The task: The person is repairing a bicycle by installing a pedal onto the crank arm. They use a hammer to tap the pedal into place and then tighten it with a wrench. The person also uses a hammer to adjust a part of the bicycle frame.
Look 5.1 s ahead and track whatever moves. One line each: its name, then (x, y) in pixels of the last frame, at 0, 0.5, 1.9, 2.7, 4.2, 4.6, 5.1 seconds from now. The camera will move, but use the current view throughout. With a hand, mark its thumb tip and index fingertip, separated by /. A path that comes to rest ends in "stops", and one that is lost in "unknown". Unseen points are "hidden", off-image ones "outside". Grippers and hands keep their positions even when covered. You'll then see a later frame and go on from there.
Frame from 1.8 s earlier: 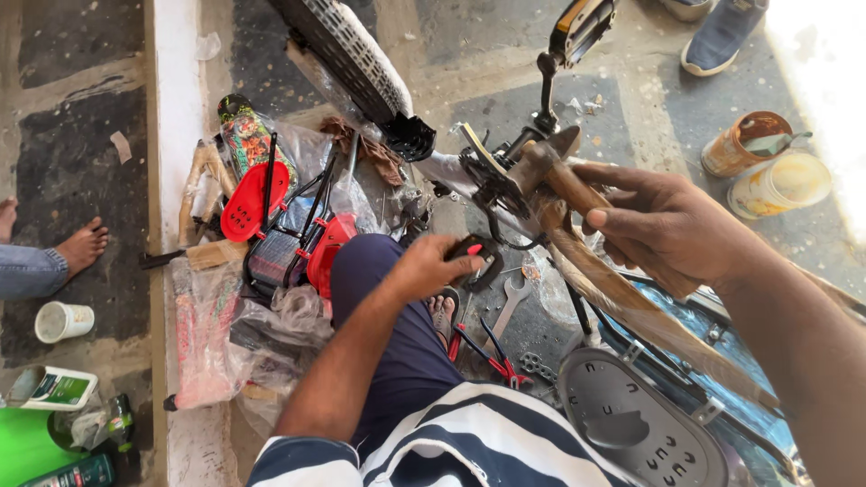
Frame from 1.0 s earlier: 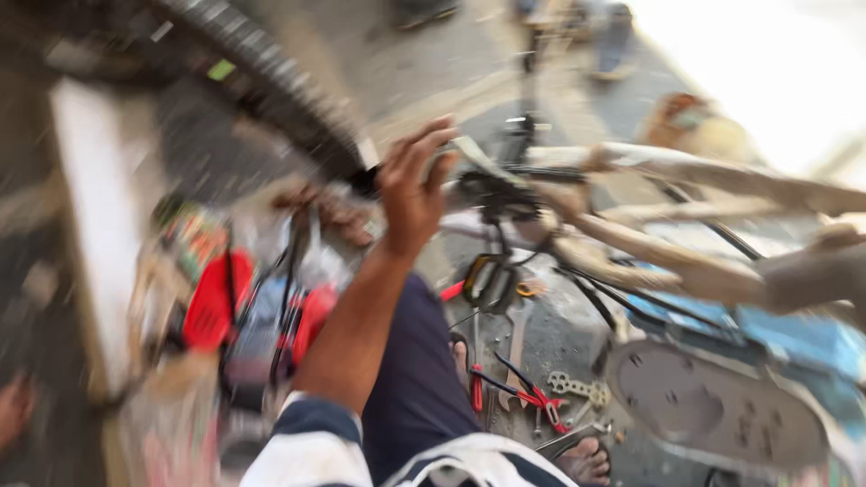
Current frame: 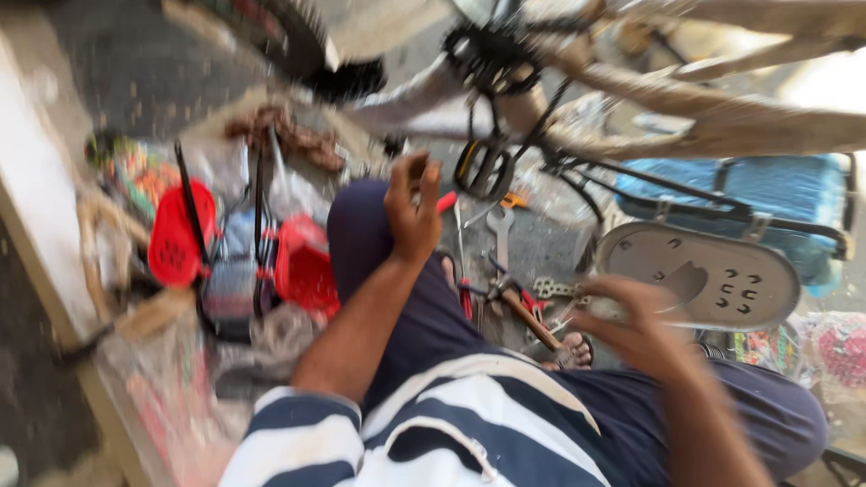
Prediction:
plastic wrapping on bicycle frame tube: (771, 124) (771, 124) (690, 138) (707, 114) (804, 161) (845, 157) outside
left hand: (433, 169)/(427, 157) (413, 165)/(415, 151) (654, 148)/(660, 138) (653, 279)/(647, 266) outside outside outside
right hand: (567, 308)/(565, 283) (639, 342)/(644, 316) (725, 181)/(746, 151) (759, 128)/(764, 108) (764, 259)/(779, 247) (837, 175)/outside (861, 159)/outside

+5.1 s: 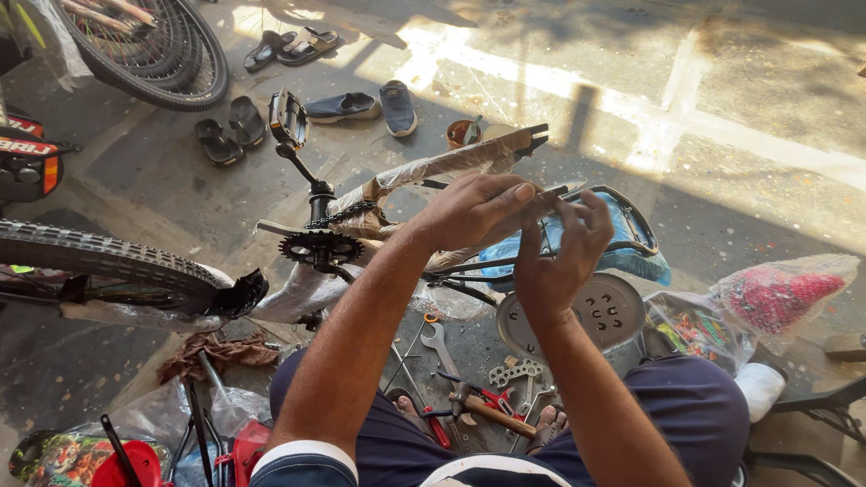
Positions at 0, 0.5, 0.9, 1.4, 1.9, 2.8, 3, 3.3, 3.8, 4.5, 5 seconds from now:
plastic wrapping on bicycle frame tube: (528, 210) (525, 208) (521, 208) (522, 208) (517, 208) (513, 210) stops
left hand: (529, 189)/(533, 200) (518, 203)/(526, 193) (514, 211)/(525, 193) (518, 208)/(524, 197) (520, 210)/(525, 197) (498, 229)/(496, 209) (497, 231)/(497, 211) (488, 229)/(489, 208) (491, 228)/(497, 202) (490, 238)/(499, 195) (482, 226)/(495, 205)
right hand: (527, 214)/(556, 198) (516, 217)/(545, 206) (527, 216)/(533, 213) (512, 219)/(525, 212) (504, 228)/(518, 222) (528, 228)/(549, 207) (506, 223)/(537, 205) (516, 206)/(526, 206) (504, 221)/(529, 200) (507, 227)/(519, 225) (523, 250)/(528, 236)

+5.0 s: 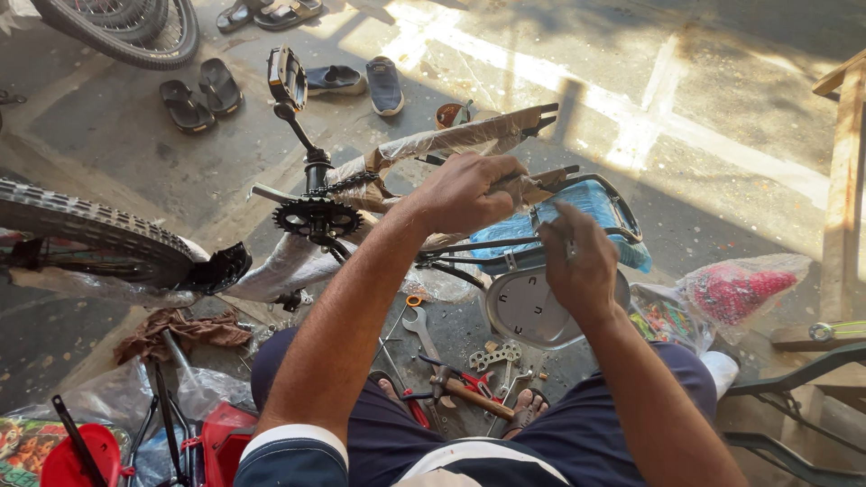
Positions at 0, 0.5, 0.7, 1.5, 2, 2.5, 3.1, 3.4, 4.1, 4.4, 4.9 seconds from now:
left hand: (505, 206)/(516, 185) (522, 198)/(516, 187) (520, 193)/(517, 186) (520, 217)/(518, 184) (528, 202)/(514, 189) stops
right hand: (543, 232)/(549, 218) (521, 205)/(534, 200) (531, 213)/(538, 213) (541, 205)/(539, 196) (555, 188)/(547, 163) (548, 187)/(547, 175) (536, 188)/(540, 180) (531, 170)/(531, 179) (585, 200)/(572, 196) (531, 203)/(543, 183) (553, 212)/(558, 215)

